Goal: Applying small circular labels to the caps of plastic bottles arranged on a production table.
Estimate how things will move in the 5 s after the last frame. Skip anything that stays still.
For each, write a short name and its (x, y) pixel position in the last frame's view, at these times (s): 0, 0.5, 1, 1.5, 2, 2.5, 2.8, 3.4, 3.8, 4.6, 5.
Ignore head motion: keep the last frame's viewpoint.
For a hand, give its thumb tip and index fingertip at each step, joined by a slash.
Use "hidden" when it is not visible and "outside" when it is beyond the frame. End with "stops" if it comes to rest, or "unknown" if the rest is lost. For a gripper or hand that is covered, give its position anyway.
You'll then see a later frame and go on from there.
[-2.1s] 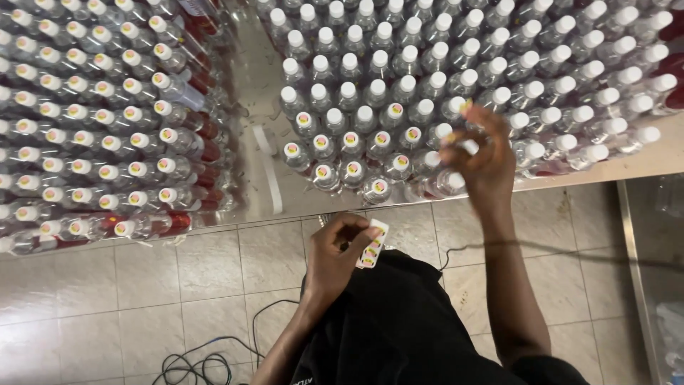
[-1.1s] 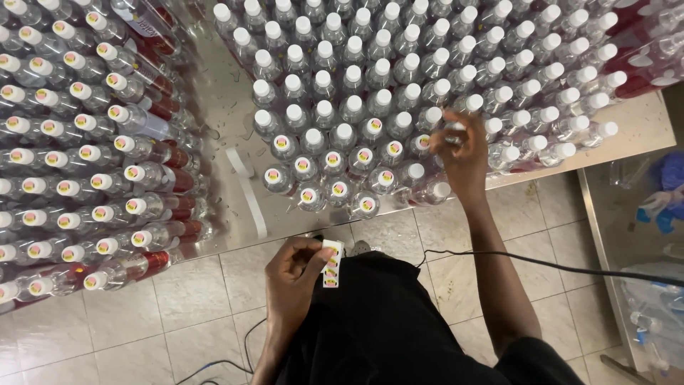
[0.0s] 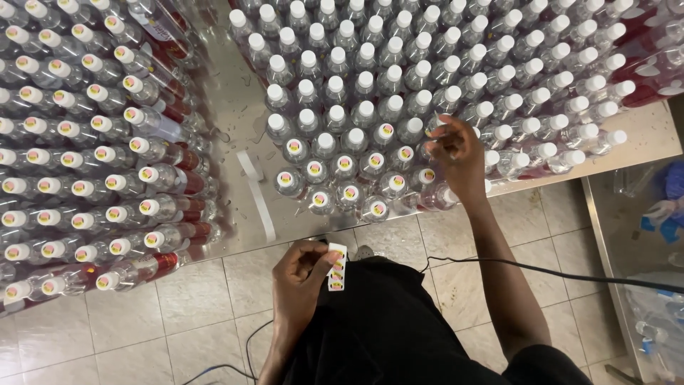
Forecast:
white strip of round stickers: (337, 267) (321, 268) (322, 262) (322, 262) (310, 268) (307, 265) (310, 261) (329, 247) (352, 279) (418, 293) (429, 305)
left hand: (335, 254)/(329, 251) (319, 254)/(313, 251) (319, 247)/(315, 247) (322, 248)/(317, 248) (307, 255)/(302, 255) (305, 251)/(299, 251) (309, 243)/(306, 243) (337, 253)/(320, 228) (360, 265)/(353, 262) (421, 289)/(417, 278) (432, 295)/(426, 294)
right hand: (428, 144)/(440, 119) (414, 124)/(423, 99) (415, 124)/(423, 98) (419, 113)/(423, 96) (357, 133)/(359, 139) (357, 133)/(362, 133) (361, 130)/(359, 129) (339, 249)/(332, 238) (363, 264)/(360, 260) (424, 284)/(431, 259) (433, 290)/(439, 266)

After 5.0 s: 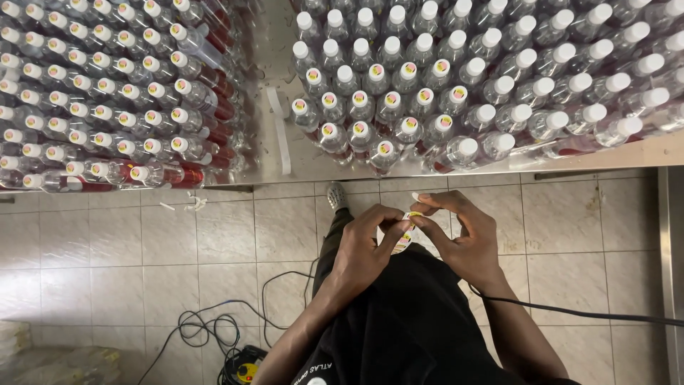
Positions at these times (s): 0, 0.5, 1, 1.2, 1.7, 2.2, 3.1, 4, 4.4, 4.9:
white strip of round stickers: (404, 231) (383, 214) (343, 173) (336, 159) (332, 141) (334, 145) (293, 151) (251, 151) (260, 146) (281, 141)
left hand: (408, 221)/(404, 221) (387, 208)/(380, 214) (350, 174)/(348, 156) (337, 157)/(341, 146) (334, 139)/(331, 143) (341, 148)/(329, 152) (299, 138)/(297, 145) (251, 142)/(253, 151) (260, 137)/(260, 147) (281, 134)/(280, 140)
right hand: (412, 219)/(422, 194) (395, 214)/(403, 169) (360, 168)/(366, 130) (351, 158)/(356, 120) (347, 140)/(354, 106) (341, 149)/(349, 105) (335, 72)/(347, 43) (335, 55)/(337, 29) (354, 40)/(357, 13) (360, 42)/(352, 15)

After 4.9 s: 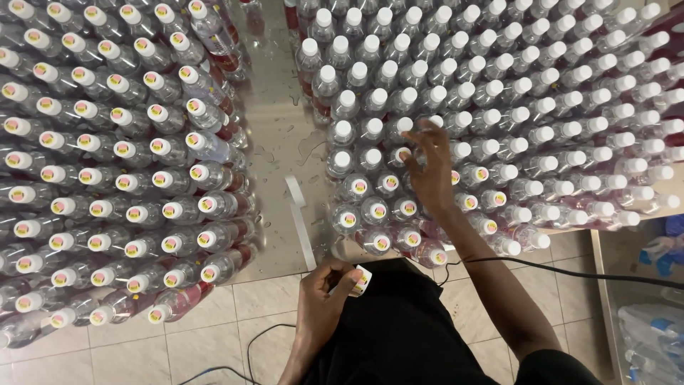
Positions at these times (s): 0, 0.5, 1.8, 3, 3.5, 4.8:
white strip of round stickers: (359, 281) (361, 282) (351, 291) (334, 287) (339, 270) (348, 276)
left hand: (358, 274)/(355, 278) (360, 275)/(358, 280) (348, 283)/(347, 289) (330, 274)/(332, 284) (337, 259)/(334, 255) (352, 275)/(345, 260)
right hand: (406, 153)/(406, 134) (395, 149)/(402, 127) (367, 145)/(366, 131) (340, 153)/(342, 158) (344, 264)/(340, 248) (355, 272)/(360, 244)

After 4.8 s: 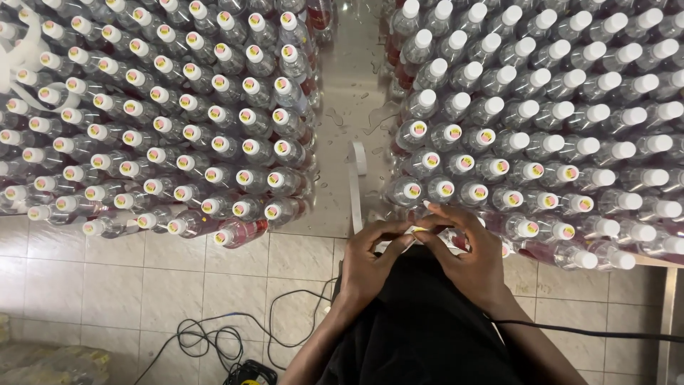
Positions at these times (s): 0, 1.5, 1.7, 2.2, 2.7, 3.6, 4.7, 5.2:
white strip of round stickers: (409, 237) (411, 261) (425, 253) (454, 244) (449, 238) (435, 254) (430, 253) (427, 255)
left hand: (412, 238)/(408, 222) (416, 251)/(413, 248) (428, 248)/(417, 249) (461, 244)/(457, 226) (456, 243)/(434, 249) (447, 247)/(426, 257) (439, 247)/(419, 257) (436, 248)/(419, 258)
right hand: (417, 235)/(430, 207) (428, 254)/(446, 224) (444, 250)/(461, 216) (471, 236)/(490, 199) (517, 156)/(541, 123) (528, 135)/(533, 108) (534, 93)/(555, 63) (498, 103)/(505, 74)

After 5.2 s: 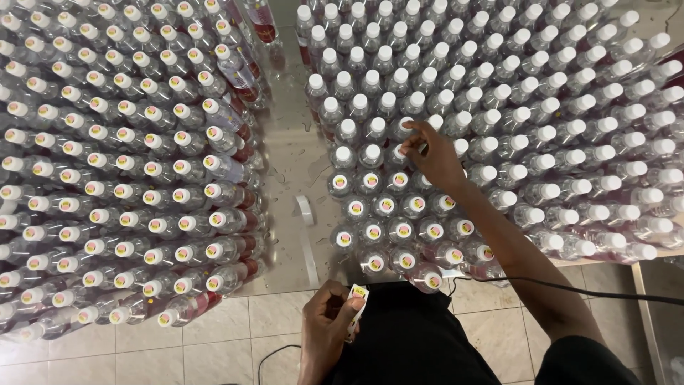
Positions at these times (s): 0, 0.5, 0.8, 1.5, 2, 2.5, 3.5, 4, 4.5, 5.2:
white strip of round stickers: (356, 305) (355, 306) (354, 306) (331, 283) (339, 279) (343, 285) (353, 291) (355, 284) (356, 287) (367, 286)
left hand: (362, 297)/(351, 308) (361, 298)/(349, 311) (360, 301)/(348, 313) (338, 278)/(326, 290) (341, 281)/(337, 267) (352, 284)/(336, 290) (357, 287)/(356, 282) (363, 286)/(352, 289) (370, 291)/(356, 263) (378, 289)/(360, 289)
right hand: (405, 150)/(405, 125) (398, 135)/(395, 122) (372, 147)/(375, 150) (345, 257)/(334, 244) (343, 274)/(335, 266) (352, 290)/(348, 268) (361, 286)/(358, 270) (370, 282)/(365, 266) (372, 282)/(369, 242) (376, 290)/(377, 252)

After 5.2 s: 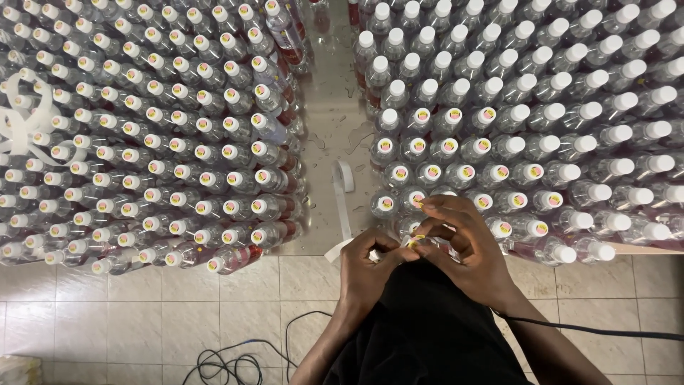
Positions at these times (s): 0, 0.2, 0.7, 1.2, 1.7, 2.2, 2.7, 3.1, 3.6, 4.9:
white strip of round stickers: (410, 245) (409, 245) (405, 240) (386, 264) (383, 265) (384, 261) (386, 259) (386, 259) (392, 259) (395, 259)
left hand: (420, 249)/(401, 249) (425, 254)/(402, 232) (412, 244)/(397, 243) (392, 262)/(374, 275) (390, 262)/(374, 275) (390, 260)/(375, 271) (391, 257)/(376, 268) (390, 258)/(376, 268) (397, 258)/(381, 270) (396, 260)/(386, 264)
right hand: (420, 248)/(426, 209) (425, 240)/(428, 204) (415, 237)/(421, 198) (386, 108)/(385, 80) (381, 108)/(379, 84) (394, 79)/(396, 56) (390, 83)/(386, 58) (411, 64)/(415, 43) (434, 82)/(425, 59) (454, 78)/(461, 75)

